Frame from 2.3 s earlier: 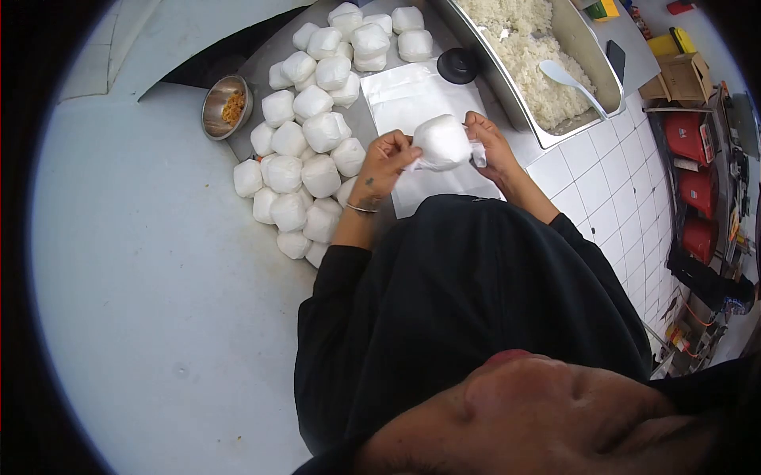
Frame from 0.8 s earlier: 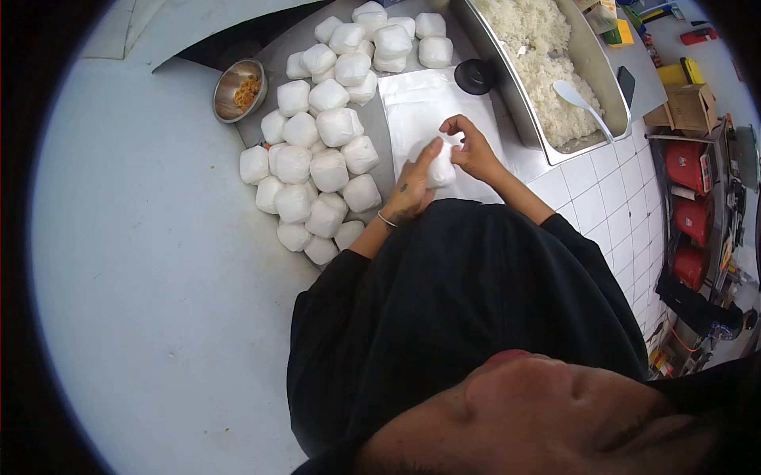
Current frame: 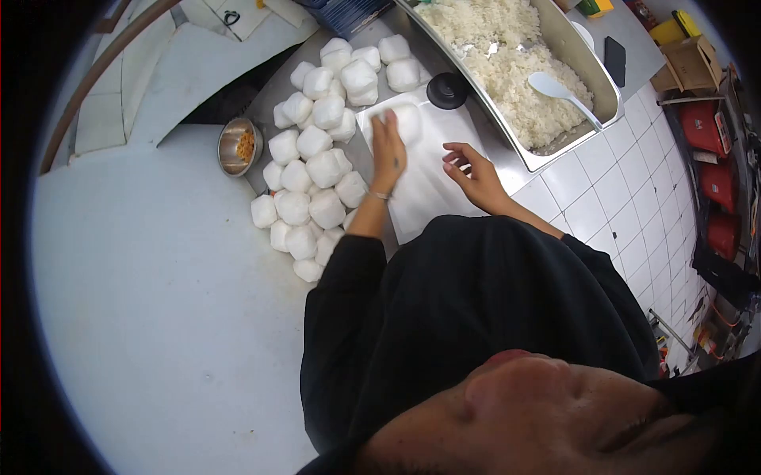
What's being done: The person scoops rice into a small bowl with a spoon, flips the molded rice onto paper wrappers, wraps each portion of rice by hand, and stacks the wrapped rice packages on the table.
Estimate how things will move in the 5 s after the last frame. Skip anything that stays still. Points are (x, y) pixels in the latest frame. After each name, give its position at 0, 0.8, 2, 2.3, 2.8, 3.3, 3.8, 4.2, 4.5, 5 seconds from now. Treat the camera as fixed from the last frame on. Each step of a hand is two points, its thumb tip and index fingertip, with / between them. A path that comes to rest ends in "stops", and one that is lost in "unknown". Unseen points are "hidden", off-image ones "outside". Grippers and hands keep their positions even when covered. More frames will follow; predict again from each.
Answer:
white paper-wrapped rice package: (404, 122) (393, 44) (378, 48) stops
small black bowl: (447, 90) (447, 90) (435, 144) (408, 147) (524, 101) (520, 95) (541, 82) (525, 80) (528, 75) (536, 91)
white plastic rice spoon: (558, 91) (556, 87) (533, 116) (557, 107) (546, 113) (537, 118) (558, 70) (551, 80) (552, 87) (539, 111)
portion of white rice: hidden hidden hidden hidden hidden (536, 135) (554, 63) (532, 75) (533, 72) (542, 87)
left hand: (393, 116)/(391, 118) (416, 50)/(406, 37) (421, 140)/(423, 130) (396, 144)/(396, 138) (519, 103)/(510, 80) (506, 92)/(502, 73) (524, 56)/(527, 79) (508, 53)/(535, 76) (509, 46)/(541, 74) (531, 63)/(539, 88)
right hand: (444, 166)/(446, 149) (577, 107)/(579, 101) (554, 106)/(560, 107) (570, 103)/(578, 99) (539, 121)/(545, 113) (543, 118)/(546, 108) (578, 79)/(590, 82) (586, 119)/(584, 100) (593, 112)/(581, 95) (582, 116)/(566, 110)

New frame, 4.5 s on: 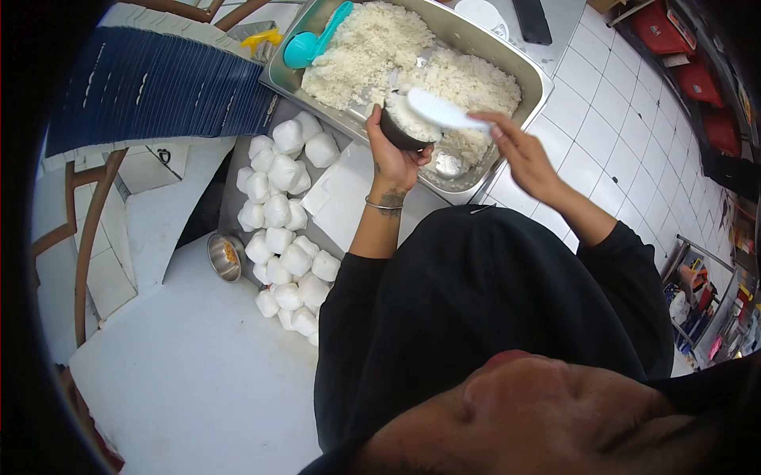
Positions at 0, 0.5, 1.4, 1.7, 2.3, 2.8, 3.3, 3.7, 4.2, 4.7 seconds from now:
small black bowl: (408, 122) (422, 136) (422, 139) (404, 133) (430, 235) (410, 216) (379, 209) (379, 209) (366, 235) (360, 227)
white plastic rice spoon: (446, 113) (441, 147) (430, 145) (467, 106) (446, 147) stops
white paper wrapper: (353, 203) (353, 203) (353, 203) (353, 203) (353, 203) (353, 203) (353, 203) (368, 227) (363, 239) (366, 231)
portion of white rice: (410, 118) (426, 129) (428, 133) (405, 130) (427, 236) (405, 219) hidden hidden hidden hidden
left hand: (371, 106)/(421, 113) (402, 112)/(426, 130) (399, 129)/(402, 113) (364, 129)/(378, 112) (389, 236)/(379, 222) (373, 256)/(356, 251) (379, 238)/(358, 237) (366, 222)/(346, 222) (361, 256)/(348, 257) (356, 263)/(337, 263)
right hand: (492, 131)/(474, 114) (478, 144)/(460, 144) (466, 158)/(454, 160) (498, 122)/(480, 120) (435, 208)/(407, 230) (409, 206)/(398, 201) (377, 227)/(365, 200) (379, 228)/(365, 201) (371, 253)/(349, 233) (358, 247)/(344, 218)

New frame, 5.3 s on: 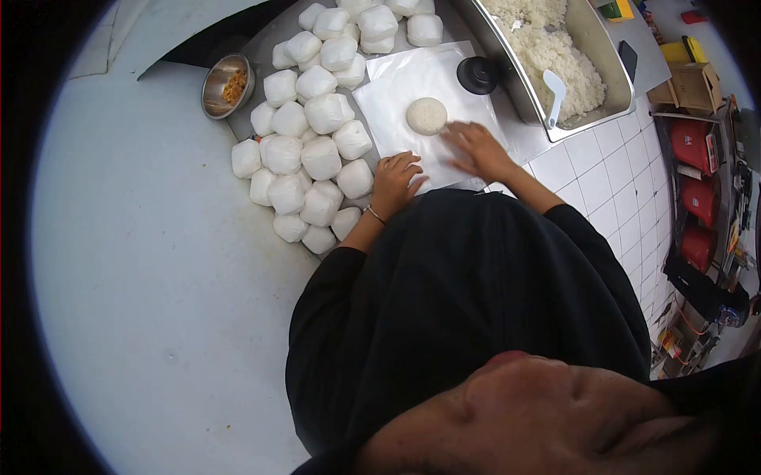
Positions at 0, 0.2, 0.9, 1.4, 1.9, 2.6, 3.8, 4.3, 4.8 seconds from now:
portion of white rice: (426, 115) (426, 115) (426, 115) (426, 115) (426, 115) (426, 115) (435, 128) hidden hidden
left hand: (424, 179)/(420, 168) (426, 166)/(407, 136) (432, 189)/(429, 165) (427, 180)/(427, 172) (424, 169)/(420, 167) (425, 169)/(418, 166) (397, 156)/(394, 160) (392, 141)/(387, 158) (415, 166)/(410, 161)
right hand: (451, 163)/(443, 131) (455, 174)/(452, 143) (473, 177)/(466, 154) (477, 167)/(473, 161) (474, 153)/(473, 150) (453, 165)/(460, 134) (489, 132)/(485, 133) (475, 118)/(475, 116) (459, 150)/(446, 134)

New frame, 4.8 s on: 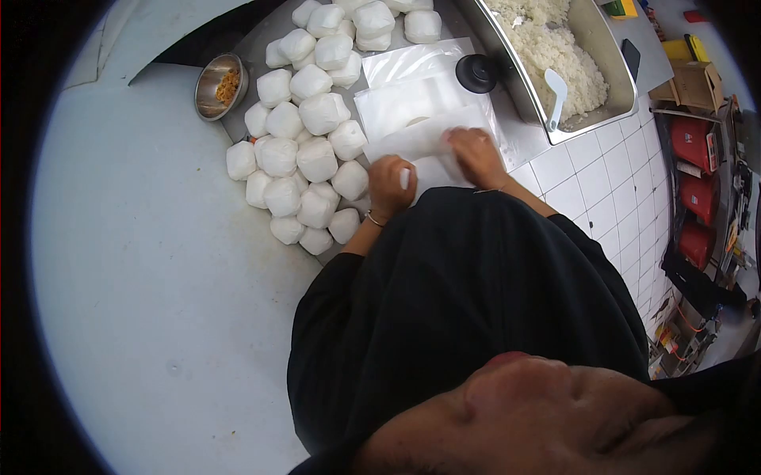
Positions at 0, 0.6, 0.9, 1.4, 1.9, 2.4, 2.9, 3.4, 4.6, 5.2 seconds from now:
left hand: (413, 168)/(407, 163) (425, 166)/(430, 138) (421, 163)/(429, 137) (421, 161)/(430, 137) (421, 162)/(430, 137) (427, 163)/(428, 131) (426, 163)/(423, 136) (418, 152)/(418, 139) (396, 145)/(402, 138) (409, 131)/(400, 113)
right hand: (458, 152)/(444, 136) (439, 119)/(428, 101) (448, 104)/(446, 92) (441, 108)/(433, 92) (434, 106)/(434, 95) (431, 107)/(428, 93) (439, 131)/(418, 124) (445, 150)/(427, 134) (461, 155)/(454, 141) (453, 135)/(467, 117)

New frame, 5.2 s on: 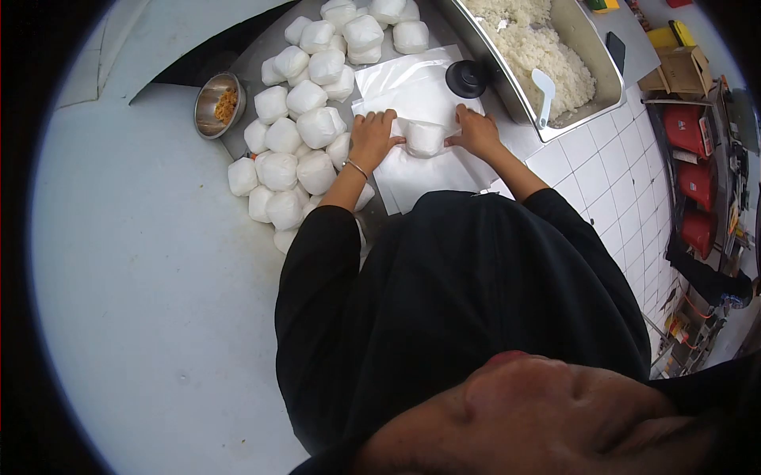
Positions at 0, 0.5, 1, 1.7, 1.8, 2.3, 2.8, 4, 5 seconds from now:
small black bowl: (466, 78) (466, 78) (466, 78) (466, 78) (466, 78) (466, 78) (466, 78) (466, 78) (516, 34)
white paper wrapper: (424, 138) (426, 135) (423, 136) (423, 136) (424, 134) (444, 137) (410, 155) (257, 130) (295, 113)
left hand: (404, 140)/(394, 123) (390, 140)/(396, 138) (394, 151)/(396, 150) (404, 138)/(394, 140) (406, 140)/(398, 142) (431, 155)/(426, 145) (386, 138)/(408, 130) (259, 117)/(252, 122) (543, 42)/(504, 14)
right hand: (447, 141)/(459, 122) (455, 140)/(455, 133) (458, 154)/(448, 144) (443, 137)/(453, 135) (443, 131)/(452, 135) (460, 118)/(459, 107) (425, 144)/(429, 140) (507, 117)/(514, 117) (541, 53)/(543, 51)

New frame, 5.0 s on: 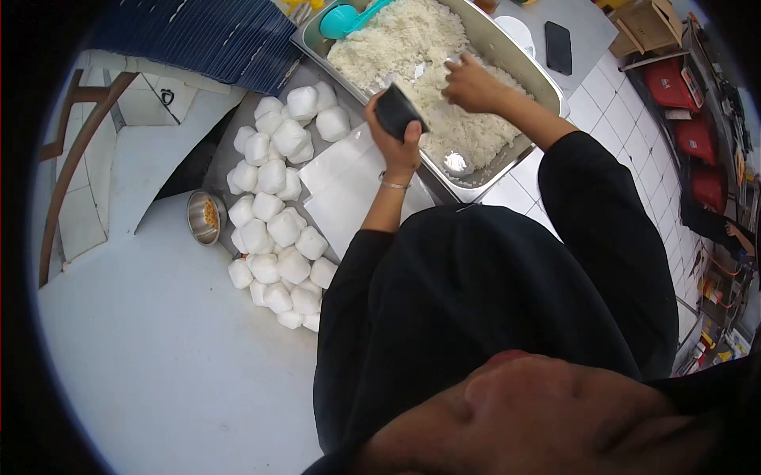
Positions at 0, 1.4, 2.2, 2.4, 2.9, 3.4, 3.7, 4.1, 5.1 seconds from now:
small black bowl: (400, 113) (411, 100) (399, 114) (447, 115) (448, 117) (453, 118) (452, 121) (440, 110) (433, 115)
white plastic rice spoon: hidden hidden (476, 113) (482, 82) (486, 107) (472, 125) (479, 128) (496, 116) (473, 109)
portion of white rice: hidden hidden (467, 122) (465, 83) (454, 108) (457, 113) (450, 110) (443, 107) (435, 112)
left hand: (418, 121)/(383, 94) (440, 105)/(390, 87) (387, 108)/(393, 104) (425, 95)/(433, 111) (423, 93)/(454, 113) (432, 85)/(461, 114) (450, 98)/(454, 105) (415, 91)/(434, 87) (407, 91)/(419, 87)
right hand: (452, 100)/(455, 97) (458, 136)/(461, 132) (490, 101)/(494, 102) (505, 94)/(510, 95) (510, 131)/(504, 119) (499, 158)/(485, 146) (502, 141)/(489, 140) (516, 129)/(501, 128) (489, 137)/(479, 131)

